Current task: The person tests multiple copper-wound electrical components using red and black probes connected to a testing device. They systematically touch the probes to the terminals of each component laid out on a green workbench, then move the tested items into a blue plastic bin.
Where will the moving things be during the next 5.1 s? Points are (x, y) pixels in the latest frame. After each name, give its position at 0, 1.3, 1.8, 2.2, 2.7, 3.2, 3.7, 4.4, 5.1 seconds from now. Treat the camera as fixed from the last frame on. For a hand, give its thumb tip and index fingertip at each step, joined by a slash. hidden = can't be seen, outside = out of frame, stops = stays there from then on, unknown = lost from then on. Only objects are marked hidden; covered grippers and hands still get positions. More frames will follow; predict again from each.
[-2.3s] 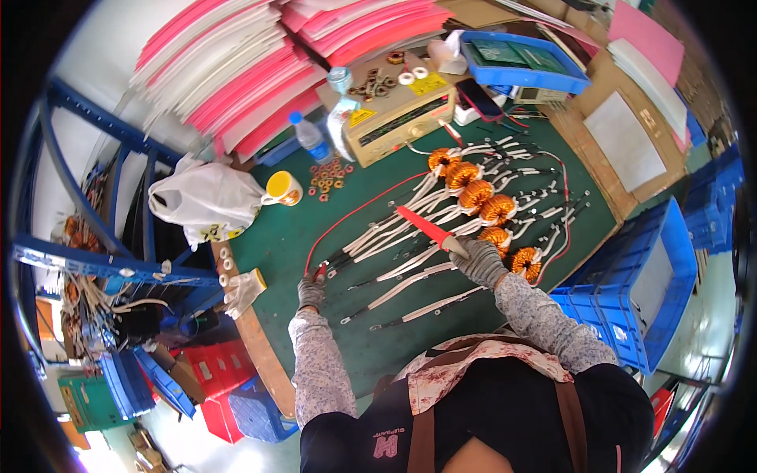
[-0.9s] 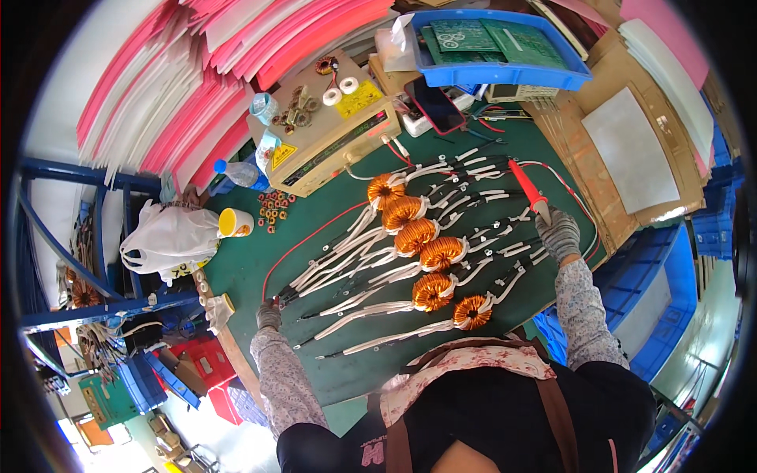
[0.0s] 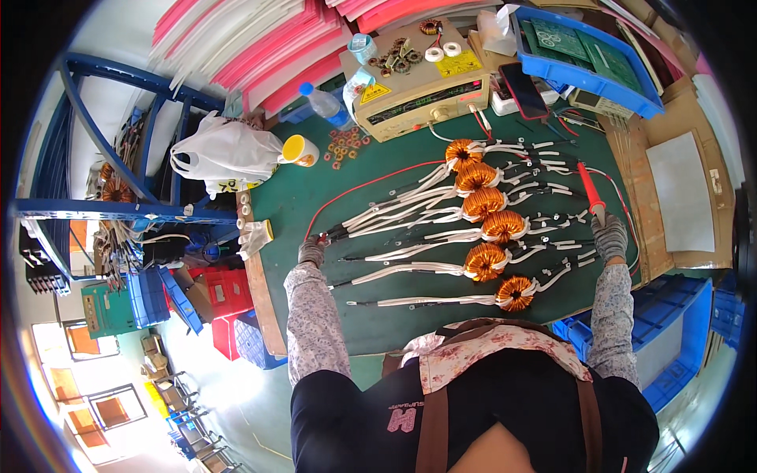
large red test probe: (593, 195) (590, 192) (590, 192) (596, 214) (595, 208) stops
small red test clip with wire: (323, 239) (380, 199) (379, 202) (379, 218) (386, 226) (391, 230) (390, 233) (375, 236) (325, 242)
left hand: (321, 242)/(319, 237) (379, 203)/(377, 193) (379, 210)/(378, 199) (380, 220)/(379, 212) (388, 232)/(386, 221) (388, 236)/(386, 225) (390, 238)/(389, 227) (375, 241)/(371, 231) (323, 245)/(321, 238)
right hand: (596, 217)/(603, 217) (593, 216)/(600, 216) (591, 216)/(598, 220) (595, 239)/(601, 242) (595, 233)/(601, 231) stops

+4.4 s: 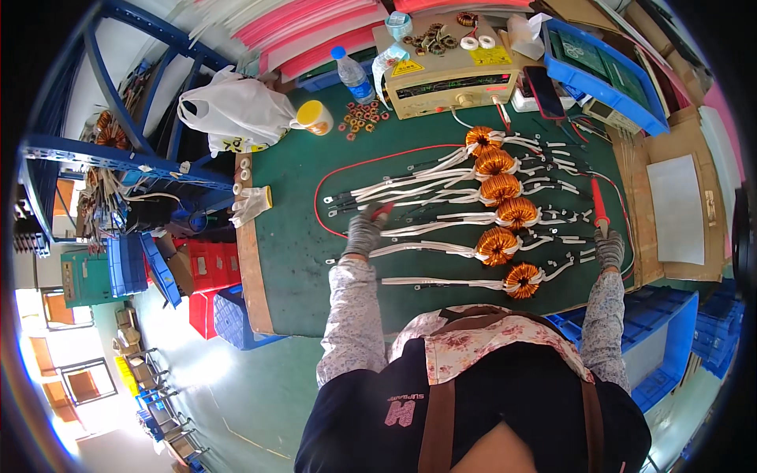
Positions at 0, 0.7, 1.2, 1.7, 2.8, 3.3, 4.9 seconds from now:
large red test probe: (600, 207) (598, 206) (596, 207) (598, 233) (600, 227) stops
small red test clip with wire: (383, 212) (327, 214) (324, 215) (318, 222) (326, 223) (326, 227) (385, 225)
left hand: (383, 216)/(380, 206) (325, 217)/(323, 210) (322, 217)/(321, 209) (319, 224)/(318, 217) (324, 228)/(322, 218) (325, 231)/(322, 221) (383, 230)/(382, 219)
right hand: (599, 229)/(606, 232) (598, 230)/(604, 232) (593, 230)/(599, 236) (594, 256)/(599, 258) (598, 249)/(606, 252) (597, 249)/(605, 252) (592, 251)/(600, 255)

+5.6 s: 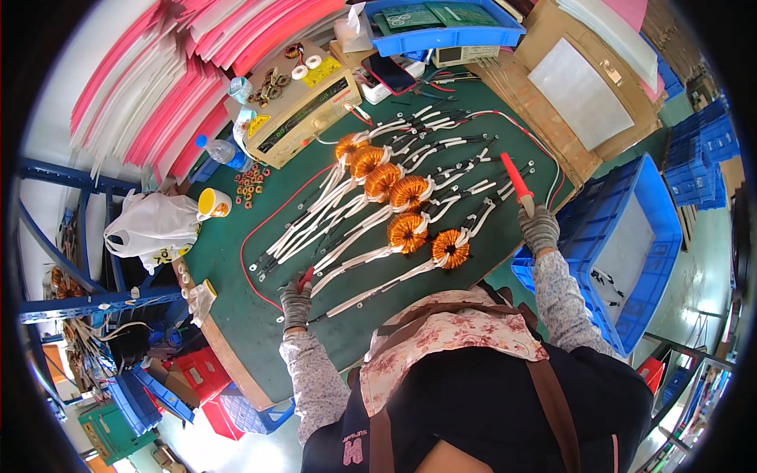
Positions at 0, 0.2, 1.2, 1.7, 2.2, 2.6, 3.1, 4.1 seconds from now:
large red test probe: (517, 182) (528, 188) (527, 186) (527, 187) (526, 185) (528, 184) (527, 182) (522, 206)
small red test clip with wire: (305, 278) (311, 276) (318, 262) (319, 261) (322, 261) (301, 276) (281, 293) (265, 323)
left hand: (308, 282)/(303, 273) (315, 280)/(309, 270) (320, 268)/(315, 258) (319, 267)/(314, 257) (323, 264)/(317, 255) (304, 280)/(298, 270) (283, 299)/(277, 290) (262, 330)/(259, 318)
right hand: (524, 211)/(534, 202) (535, 209)/(544, 187) (534, 211)/(541, 188) (534, 213)/(542, 189) (535, 211)/(540, 187) (536, 208)/(541, 186) (536, 206)/(541, 184) (530, 240)/(541, 214)

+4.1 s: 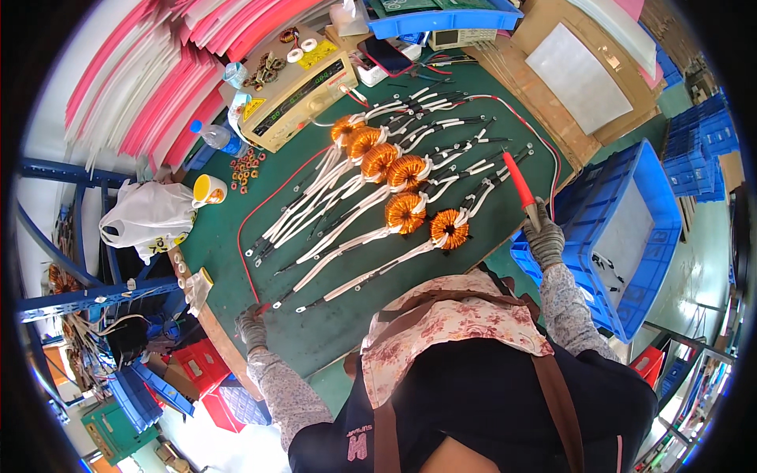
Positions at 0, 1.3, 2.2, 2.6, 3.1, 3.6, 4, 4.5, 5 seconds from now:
large red test probe: (522, 187) (522, 185) (519, 188) (522, 182) (521, 183) (522, 188) (532, 184) (541, 196) (540, 194)
small red test clip with wire: (261, 310) (312, 271) (309, 273) (290, 286) (279, 310) (279, 312) (274, 315) (313, 295) (338, 299)
left hand: (259, 317)/(255, 305) (313, 276)/(307, 267) (311, 275)/(308, 268) (291, 291)/(285, 284) (280, 315)/(274, 309) (279, 317)/(275, 311) (274, 320)/(269, 314) (314, 299)/(307, 290) (338, 304)/(331, 295)
right hand: (530, 221)/(540, 195) (532, 217)/(537, 192) (529, 219)/(536, 193) (535, 212)/(538, 188) (535, 213)/(537, 187) (531, 220)/(537, 193) (537, 219)/(550, 197) (545, 226)/(556, 206) (544, 225)/(553, 204)

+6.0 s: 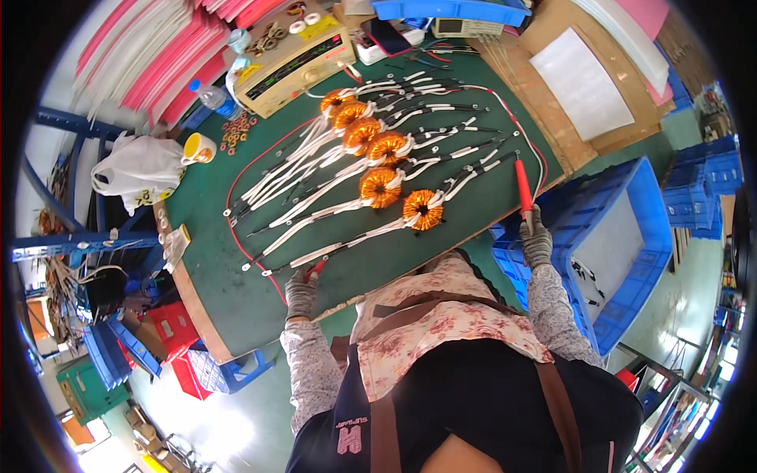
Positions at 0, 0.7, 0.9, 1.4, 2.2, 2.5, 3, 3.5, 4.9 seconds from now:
large red test probe: (524, 192) (524, 186) (525, 186) (527, 185) (525, 186) (522, 188) (570, 129) (518, 118) (523, 126)
small red test clip with wire: (316, 268) (319, 269) (283, 275) (266, 282) (268, 276) (263, 276) (254, 287) (246, 297) (246, 297)
left hand: (316, 273)/(311, 264) (316, 274)/(312, 265) (286, 281)/(282, 272) (268, 285)/(262, 277) (270, 282)/(265, 275) (267, 281)/(263, 275) (268, 280)/(260, 268) (391, 248)/(382, 225) (411, 266)/(397, 237)
right hand: (524, 224)/(537, 205) (525, 219)/(536, 200) (526, 218)/(538, 199) (528, 217)/(539, 198) (525, 216)/(537, 199) (519, 219)/(534, 202) (561, 161)/(568, 153) (548, 144)/(548, 127) (436, 237)/(434, 217)

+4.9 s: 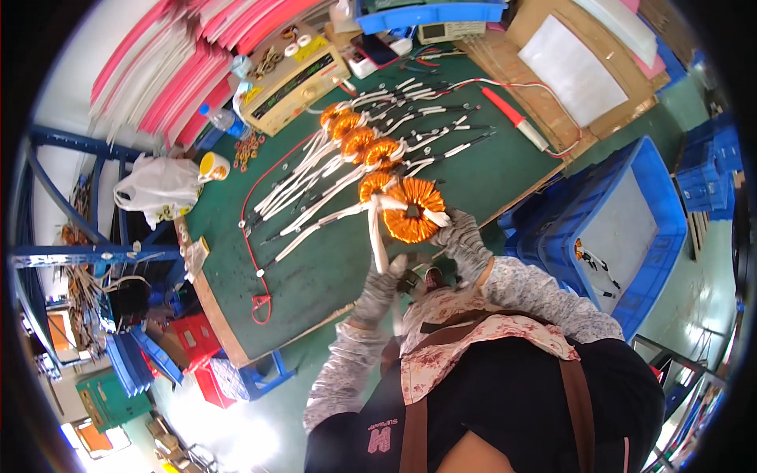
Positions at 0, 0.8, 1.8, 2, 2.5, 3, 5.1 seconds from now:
copper coil with white leads: (413, 210) (711, 225) (601, 220) (601, 220) (601, 220) (601, 220) hidden
copper coil with white leads: (375, 187) (375, 187) (376, 191) (374, 195) (419, 245) (454, 144) (619, 181)
left hand: (401, 257)/(391, 233) (617, 240)/(624, 200) (382, 206)/(360, 191) (375, 206)/(357, 191) (387, 268)/(381, 250) (419, 175)/(416, 166) (380, 190)/(361, 171)
right hand: (426, 230)/(425, 211) (702, 240)/(701, 204) (615, 197)/(629, 181) (546, 176)/(539, 160) (443, 239)/(443, 226) (466, 165)/(470, 144) (512, 175)/(499, 157)

